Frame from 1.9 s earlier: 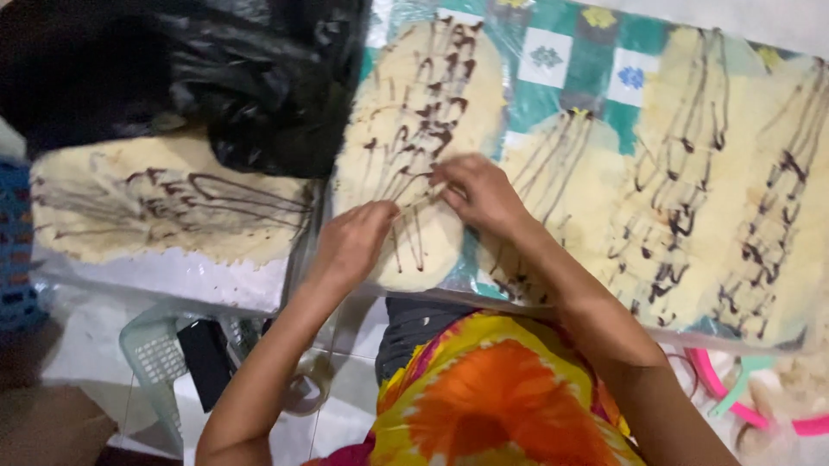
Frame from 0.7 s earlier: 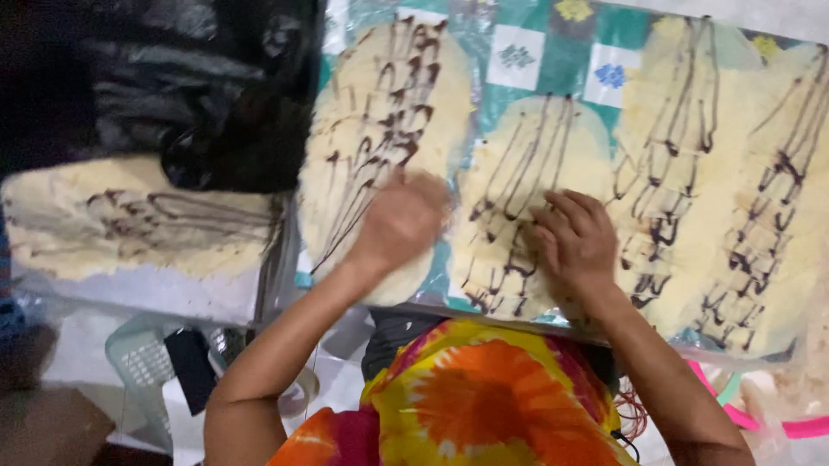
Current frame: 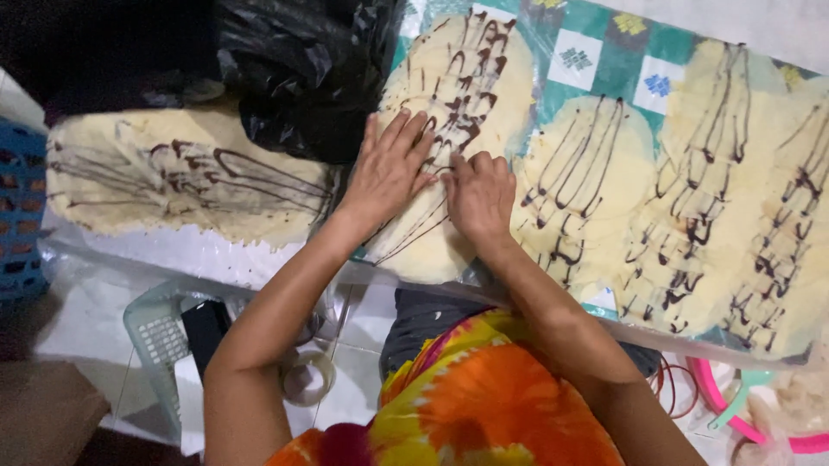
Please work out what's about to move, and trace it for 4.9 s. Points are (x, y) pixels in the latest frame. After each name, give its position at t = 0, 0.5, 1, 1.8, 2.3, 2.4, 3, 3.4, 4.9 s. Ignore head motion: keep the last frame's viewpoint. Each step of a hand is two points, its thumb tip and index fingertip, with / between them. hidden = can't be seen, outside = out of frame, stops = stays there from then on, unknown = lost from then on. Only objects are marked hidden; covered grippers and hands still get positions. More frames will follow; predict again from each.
thin chocolate-drizzled crepe: (418, 224) (417, 227) (427, 248) (616, 126) (580, 145) (580, 145) (580, 145) (580, 145) hidden
thin chocolate-drizzled crepe: hidden hidden hidden (421, 213) (421, 213) (421, 213) (421, 213) (415, 222) (590, 127)
left hand: (433, 181)/(430, 151) (430, 185)/(437, 157) (398, 260)/(400, 253) (599, 112)/(583, 106) (522, 207)/(527, 178) (466, 169)/(467, 148) (429, 166)/(423, 161) (427, 181)/(419, 169) (549, 176)/(554, 156)
right hand: (442, 183)/(451, 167) (435, 198)/(443, 186) (461, 259)/(457, 246) (664, 123)/(659, 128) (581, 221)/(585, 194) (532, 209)/(533, 191) (437, 171)/(445, 156) (432, 186)/(440, 174) (589, 191)/(598, 174)

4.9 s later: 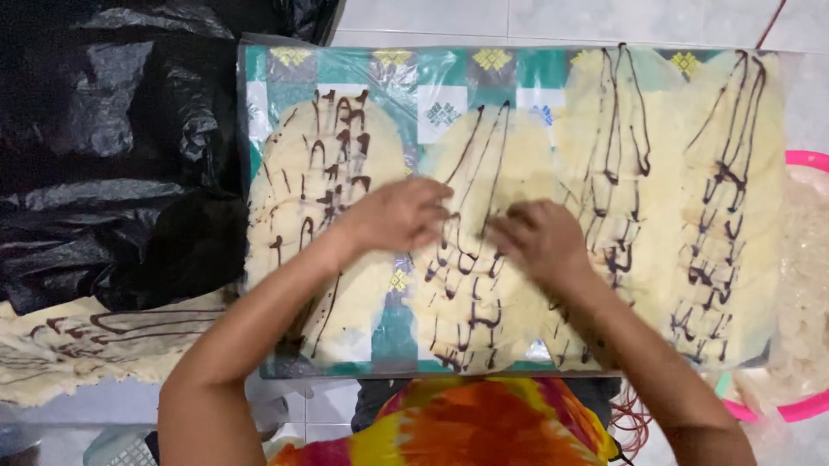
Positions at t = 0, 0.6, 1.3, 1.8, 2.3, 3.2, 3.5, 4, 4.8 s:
thin chocolate-drizzled crepe: (334, 298) (334, 298) (334, 298) (334, 298) (321, 288) (368, 444) (488, 169) (485, 143) (485, 143)
thin chocolate-drizzled crepe: hidden hidden hidden hidden hidden (320, 272) (320, 272) (320, 272) (300, 279)
left hand: (453, 232)/(456, 207) (325, 235)/(314, 208) (321, 350)/(321, 310) (316, 373)/(312, 336) (319, 256)/(306, 238) (340, 398)/(333, 422) (454, 151)/(442, 156) (391, 215)/(391, 183) (326, 218)/(317, 206)
right hand: (499, 238)/(506, 216) (340, 234)/(345, 213) (319, 222)/(324, 213) (314, 229)/(321, 221) (330, 258)/(325, 247) (423, 371)/(419, 369) (537, 142)/(536, 145) (470, 255)/(473, 228) (326, 216)/(336, 205)

